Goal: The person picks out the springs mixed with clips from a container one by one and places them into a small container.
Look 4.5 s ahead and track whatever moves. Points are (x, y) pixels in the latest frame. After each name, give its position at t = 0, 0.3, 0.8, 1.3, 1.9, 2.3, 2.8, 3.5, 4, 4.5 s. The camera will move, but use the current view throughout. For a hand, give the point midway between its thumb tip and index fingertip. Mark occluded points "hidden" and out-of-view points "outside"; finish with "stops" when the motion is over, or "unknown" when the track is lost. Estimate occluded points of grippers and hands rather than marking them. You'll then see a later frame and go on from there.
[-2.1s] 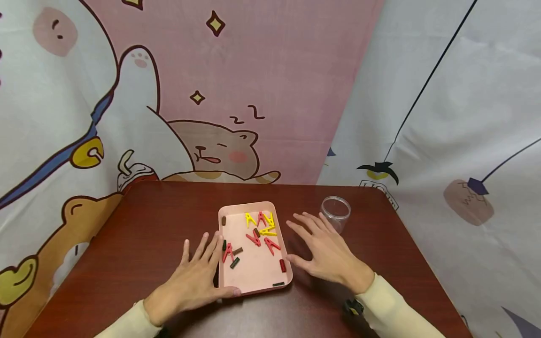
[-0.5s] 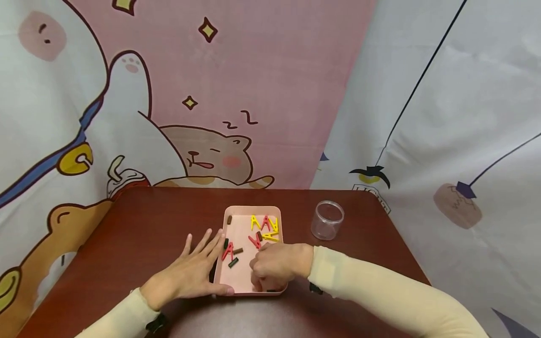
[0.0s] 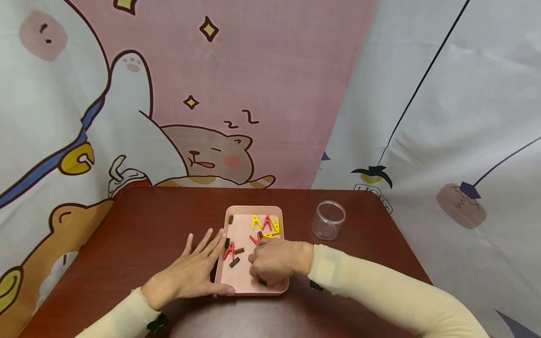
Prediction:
dark green spring: (263, 282) (262, 278) (260, 273) (264, 266) (265, 263) (268, 256) (277, 247) (294, 234) (308, 222) (316, 214)
right hand: (270, 283) (271, 282) (268, 277) (271, 269) (272, 265) (275, 259) (283, 250) (301, 237) (315, 226) (323, 218)

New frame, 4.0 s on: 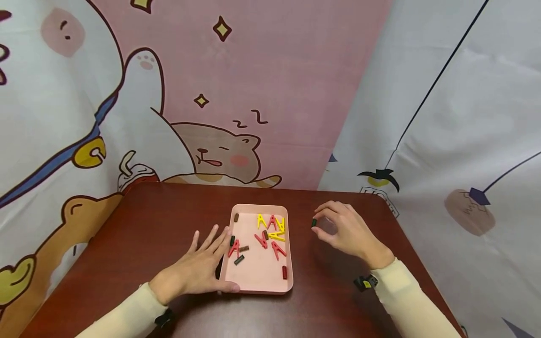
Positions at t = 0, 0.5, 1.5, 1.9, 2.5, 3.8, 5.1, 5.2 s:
dark green spring: (314, 223) (322, 215) (329, 208) (328, 208) hidden hidden hidden hidden
right hand: (320, 226) (329, 219) (336, 212) (337, 211) (337, 210) (311, 232) (290, 255) (288, 256)

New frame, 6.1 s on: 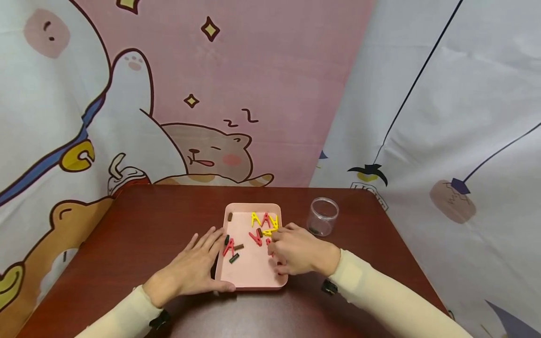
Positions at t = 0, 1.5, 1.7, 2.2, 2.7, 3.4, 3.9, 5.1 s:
red spring: hidden hidden hidden (274, 262) (271, 256) (273, 250) (280, 241) (299, 222)
right hand: (280, 264) (285, 272) (284, 271) (280, 265) (278, 260) (280, 253) (285, 244) (305, 225)

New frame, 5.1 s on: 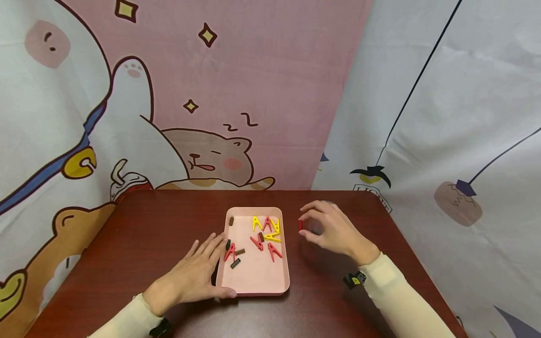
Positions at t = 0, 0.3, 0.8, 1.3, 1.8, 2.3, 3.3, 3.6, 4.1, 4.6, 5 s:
red spring: (300, 225) (308, 218) (318, 211) (323, 208) (324, 209) (325, 207) hidden hidden hidden hidden hidden
right hand: (307, 229) (314, 221) (325, 213) (330, 212) (330, 212) (330, 210) (330, 208) (328, 209) (317, 213) (300, 221) (289, 228)

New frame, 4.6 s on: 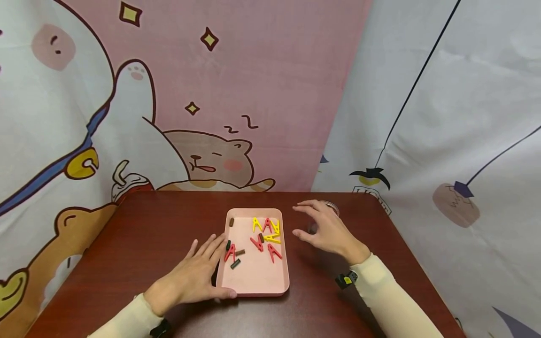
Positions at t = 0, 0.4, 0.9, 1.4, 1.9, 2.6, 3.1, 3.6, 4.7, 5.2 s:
brown spring: (261, 238) (261, 238) (261, 238) (261, 238) (261, 238) (260, 237) (260, 237) (260, 236) (264, 230) (268, 228)
right hand: (300, 222) (288, 229) (276, 231) (269, 239) (268, 243) (266, 241) (267, 241) (266, 240) (269, 232) (274, 230)

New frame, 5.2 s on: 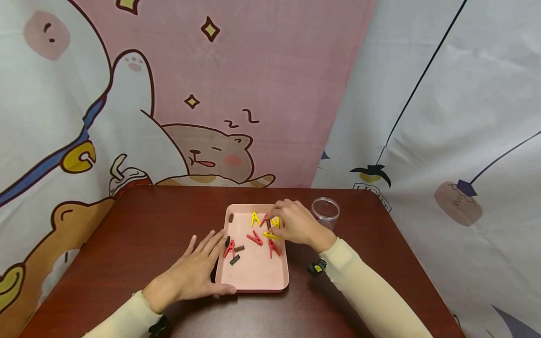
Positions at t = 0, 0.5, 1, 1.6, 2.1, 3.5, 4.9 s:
brown spring: (268, 224) (275, 220) (284, 215) (298, 209) (311, 206) (326, 205) hidden
right hand: (274, 227) (281, 223) (290, 218) (305, 212) (317, 208) (332, 208) (328, 206)

